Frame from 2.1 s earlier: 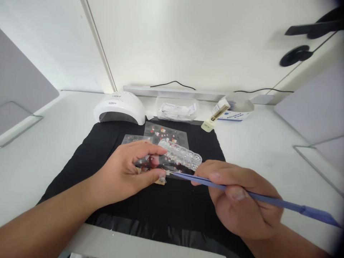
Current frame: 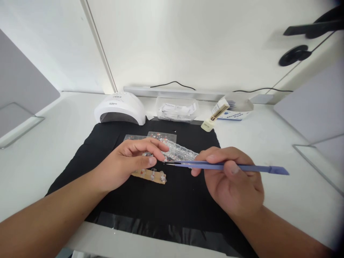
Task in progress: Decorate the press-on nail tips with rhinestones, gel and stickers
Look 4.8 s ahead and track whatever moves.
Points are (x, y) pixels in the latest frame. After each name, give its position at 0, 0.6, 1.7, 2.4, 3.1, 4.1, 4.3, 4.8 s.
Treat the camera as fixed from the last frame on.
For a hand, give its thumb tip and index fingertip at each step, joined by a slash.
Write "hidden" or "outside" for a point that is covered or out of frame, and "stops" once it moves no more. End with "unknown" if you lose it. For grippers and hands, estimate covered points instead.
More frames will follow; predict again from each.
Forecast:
blue tweezers: (228, 167) (228, 167) (233, 165) (207, 159) (199, 163) (195, 162) stops
cardboard strip with nail tips: (149, 176) (149, 176) (149, 176) (153, 176) (153, 184) (149, 182) stops
small white nail sticker: (165, 162) (165, 160) (168, 159) (158, 168) (156, 179) stops
left hand: (158, 158)/(164, 160) (158, 158)/(163, 159) (157, 158)/(164, 159) (148, 176)/(158, 171) (149, 178)/(161, 174) (150, 187)/(154, 182) (149, 187)/(153, 183) (149, 186)/(153, 185)
right hand: (227, 158)/(209, 160) (229, 158)/(211, 160) (232, 156)/(216, 157) (197, 152)/(189, 159) (187, 156)/(182, 164) (184, 155)/(180, 164) stops

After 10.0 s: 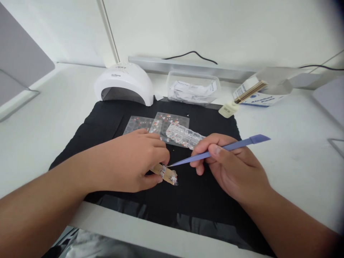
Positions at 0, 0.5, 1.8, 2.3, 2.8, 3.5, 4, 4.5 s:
blue tweezers: (219, 150) (218, 149) (216, 150) (216, 151) (218, 150) (222, 147) (222, 146) (225, 146)
left hand: (158, 174)/(160, 172) (158, 174)/(159, 171) (158, 174)/(158, 172) (160, 173)/(159, 171) (158, 174)/(157, 171) (156, 180)/(162, 169) (144, 171)/(149, 163) (137, 169)/(147, 160)
right hand: (204, 142)/(196, 153) (204, 139)/(197, 152) (199, 141)/(193, 153) (200, 141)/(194, 153) (202, 140)/(197, 153) (209, 138)/(202, 150) stops

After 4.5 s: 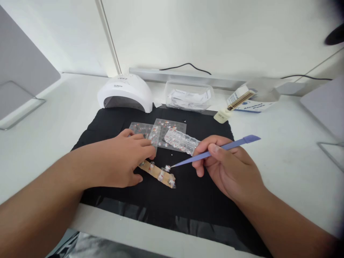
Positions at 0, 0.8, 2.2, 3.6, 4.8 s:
blue tweezers: (217, 150) (221, 148) (212, 149) stops
cardboard strip with nail tips: (156, 173) (170, 166) (185, 174) stops
small white nail sticker: (168, 168) (178, 163) (167, 165) stops
left hand: (138, 173)/(147, 165) (147, 164)/(146, 164) (162, 171)/(162, 165) (161, 167)/(162, 169) (161, 168)/(162, 169)
right hand: (205, 143)/(198, 153) (208, 139)/(201, 150) (199, 140)/(194, 150) (200, 140)/(195, 149) (197, 141)/(192, 151)

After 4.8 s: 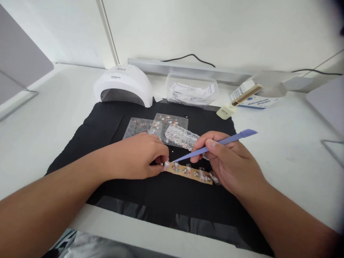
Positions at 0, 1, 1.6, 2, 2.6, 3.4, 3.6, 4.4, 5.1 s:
blue tweezers: (214, 145) (215, 145) (216, 145) (234, 141) (231, 140) (233, 139) stops
left hand: (161, 165)/(162, 166) (160, 161)/(166, 167) (161, 160)/(164, 170) (162, 159)/(167, 169) (158, 160)/(169, 172) (157, 159)/(169, 166) (159, 160)/(169, 168) (161, 159)/(168, 167) (157, 150)/(167, 154)
right hand: (200, 137)/(195, 148) (200, 137)/(196, 148) (202, 137)/(197, 147) (222, 131)/(216, 140) (221, 129)/(213, 139) (223, 129)/(216, 137) (224, 128)/(216, 137) stops

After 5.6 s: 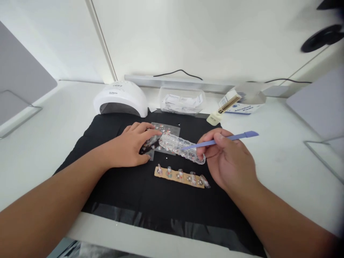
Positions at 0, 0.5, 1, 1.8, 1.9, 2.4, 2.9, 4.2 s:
blue tweezers: (218, 141) (219, 139) (215, 141) (238, 143) (241, 142) (257, 150) (249, 155) (272, 180)
clear sheet of white and orange stickers: (163, 138) (163, 136) (162, 140) (165, 149) (169, 149) (191, 156) (180, 172) (179, 175)
left hand: (148, 153)/(160, 135) (153, 147)/(152, 141) (153, 139)/(153, 142) (157, 156)/(166, 140) (156, 162)/(167, 134) (149, 146)/(160, 113) (165, 158)/(172, 133) (165, 163)/(171, 151)
right hand: (210, 132)/(206, 142) (209, 131)/(205, 140) (210, 130)/(202, 141) (239, 130)/(227, 140) (245, 129)/(233, 140) (274, 132)/(259, 150) (272, 135)/(253, 157) (261, 172)/(235, 168)

